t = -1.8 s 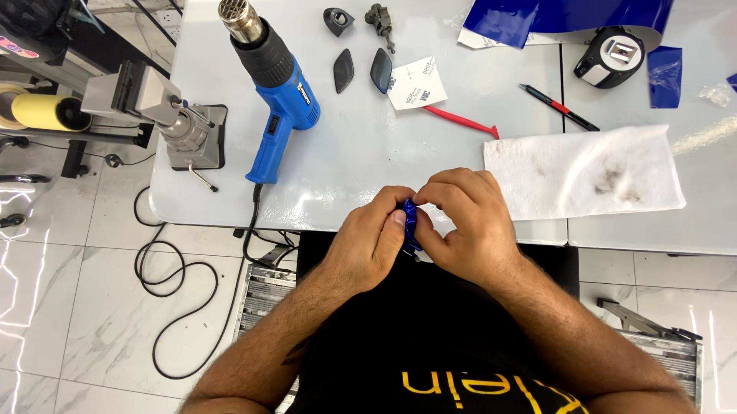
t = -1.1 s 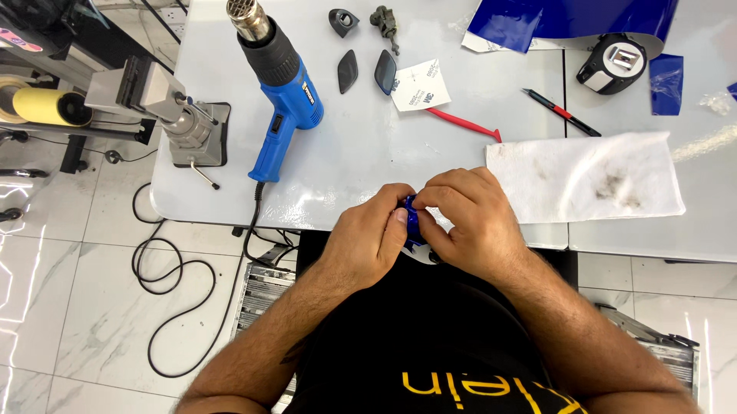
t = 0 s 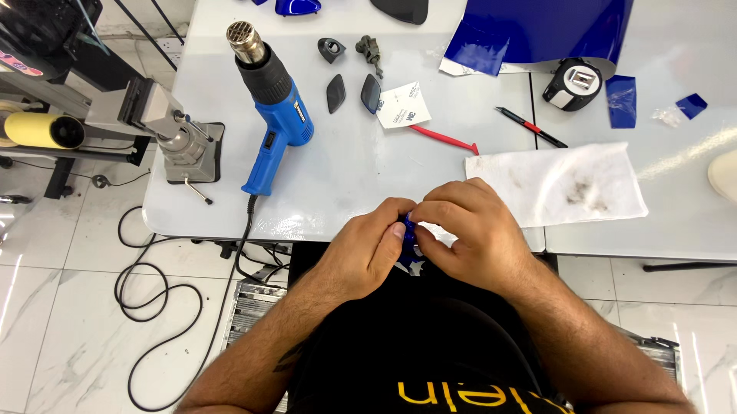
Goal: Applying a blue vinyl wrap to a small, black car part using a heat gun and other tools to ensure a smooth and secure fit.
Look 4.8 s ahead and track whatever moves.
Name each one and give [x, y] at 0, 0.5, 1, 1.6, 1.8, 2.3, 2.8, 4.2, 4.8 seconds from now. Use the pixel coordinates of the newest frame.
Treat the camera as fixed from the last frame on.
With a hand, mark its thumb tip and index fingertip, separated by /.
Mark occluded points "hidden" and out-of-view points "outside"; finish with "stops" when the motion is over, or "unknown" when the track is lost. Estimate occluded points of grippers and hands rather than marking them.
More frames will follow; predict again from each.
small black car part wrapped in blue vinyl: [409, 239] [409, 231] [407, 234] [402, 238] [401, 238] [403, 228] [412, 222] stops
left hand: [395, 220]/[420, 213] [397, 220]/[410, 205] [392, 214]/[414, 204] [386, 220]/[412, 218] [385, 220]/[411, 219] [386, 216]/[412, 208] [390, 215]/[406, 193] [409, 239]/[417, 203] [408, 240]/[420, 207]
right hand: [417, 222]/[413, 215] [422, 210]/[416, 217] [413, 213]/[412, 205] [411, 206]/[407, 216] [408, 212]/[404, 217] [415, 231]/[413, 232] [404, 229]/[394, 238] [414, 234]/[411, 239] [414, 238]/[413, 235]

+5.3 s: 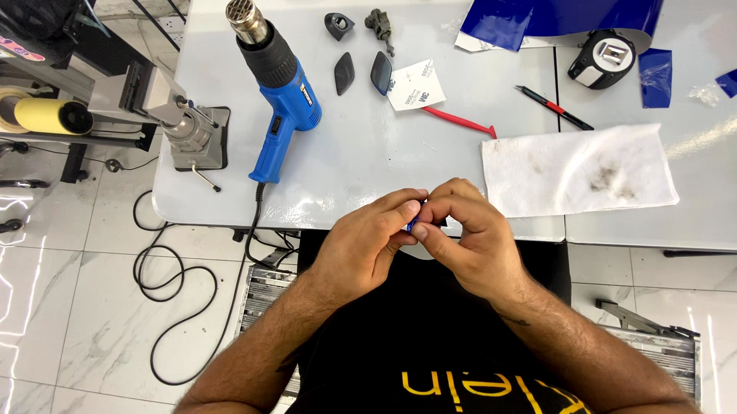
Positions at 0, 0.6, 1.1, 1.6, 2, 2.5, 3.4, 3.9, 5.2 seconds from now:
small black car part wrapped in blue vinyl: [415, 222] [414, 235] [404, 229] [406, 214] [431, 207] [421, 202] [416, 198] [414, 195] [418, 234]
red and black craft knife: [555, 108] [555, 108] [545, 103] [536, 115] [492, 214] [464, 194] [475, 189] [479, 184] [480, 225]
left hand: [413, 232]/[423, 203] [398, 233]/[415, 215] [386, 231]/[406, 206] [388, 223]/[401, 195] [409, 224]/[414, 191] [410, 219]/[419, 196] [418, 223]/[428, 197] [411, 219]/[411, 191] [414, 241]/[419, 210]
right hand: [414, 224]/[418, 226] [541, 111]/[547, 107] [548, 104]/[565, 100] [562, 140]/[578, 130] [481, 246]/[473, 222] [422, 229]/[424, 232] [424, 225]/[419, 219] [432, 214]/[420, 205] [427, 226]/[422, 220]

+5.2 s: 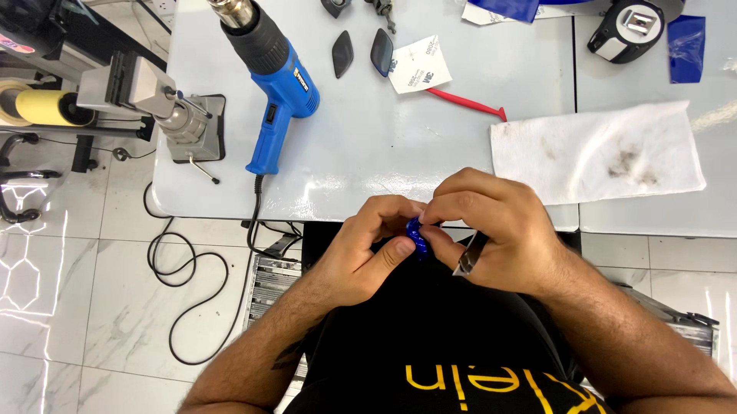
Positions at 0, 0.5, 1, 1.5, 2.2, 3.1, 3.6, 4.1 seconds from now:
small black car part wrapped in blue vinyl: [417, 233] [420, 235] [418, 242] [413, 225] [425, 216] [420, 215] [416, 222] [420, 231]
red and black craft knife: [474, 248] [473, 249] [531, 213] [543, 120] stops
left hand: [413, 240]/[419, 207] [416, 240]/[421, 213] [403, 244]/[422, 218] [392, 219]/[405, 202] [412, 206]/[402, 195] [404, 197]/[403, 197] [401, 210]/[404, 192] [405, 221]/[411, 221]
right hand: [427, 224]/[420, 219] [431, 223]/[428, 221] [486, 204]/[483, 195] [511, 138]/[517, 122] [429, 183]/[386, 198] [427, 189]/[401, 212] [426, 196]/[390, 203] [438, 211]/[394, 219]

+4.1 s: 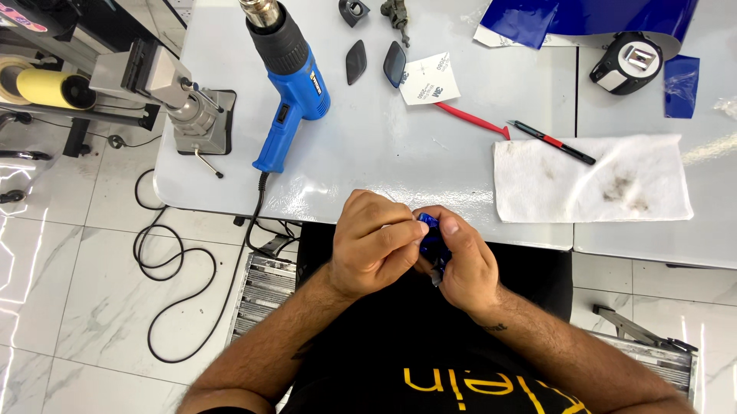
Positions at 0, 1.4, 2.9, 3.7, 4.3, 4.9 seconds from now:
left hand: [418, 228]/[424, 228] [419, 221]/[423, 221] [417, 239]/[416, 245] [408, 228]/[417, 223] [417, 233]/[407, 210] [413, 233]/[420, 232]
right hand: [449, 221]/[404, 225] [435, 211]/[398, 217] [441, 219]/[408, 224] [442, 220]/[406, 243] [440, 215]/[400, 216] [439, 233]/[406, 219]

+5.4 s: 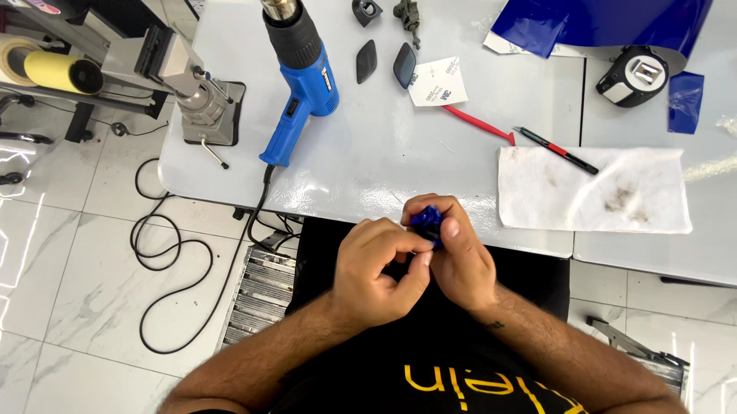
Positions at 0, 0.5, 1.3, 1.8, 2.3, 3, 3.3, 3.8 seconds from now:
small black car part wrapped in blue vinyl: [428, 225] [428, 220] [412, 243] [405, 238] [407, 231] [413, 238] [413, 237] [410, 220]
left hand: [430, 247]/[431, 244] [421, 218]/[419, 214] [401, 255]/[403, 259] [399, 238]/[392, 229] [403, 234]/[397, 236] [403, 233]/[402, 216] [397, 231]/[395, 217] [421, 233]/[412, 220]
right hand: [449, 226]/[411, 213] [445, 227]/[423, 198] [404, 268]/[401, 236] [413, 259]/[401, 209] [403, 257]/[405, 203] [444, 252]/[401, 216] [443, 235]/[400, 219] [419, 245]/[408, 202]

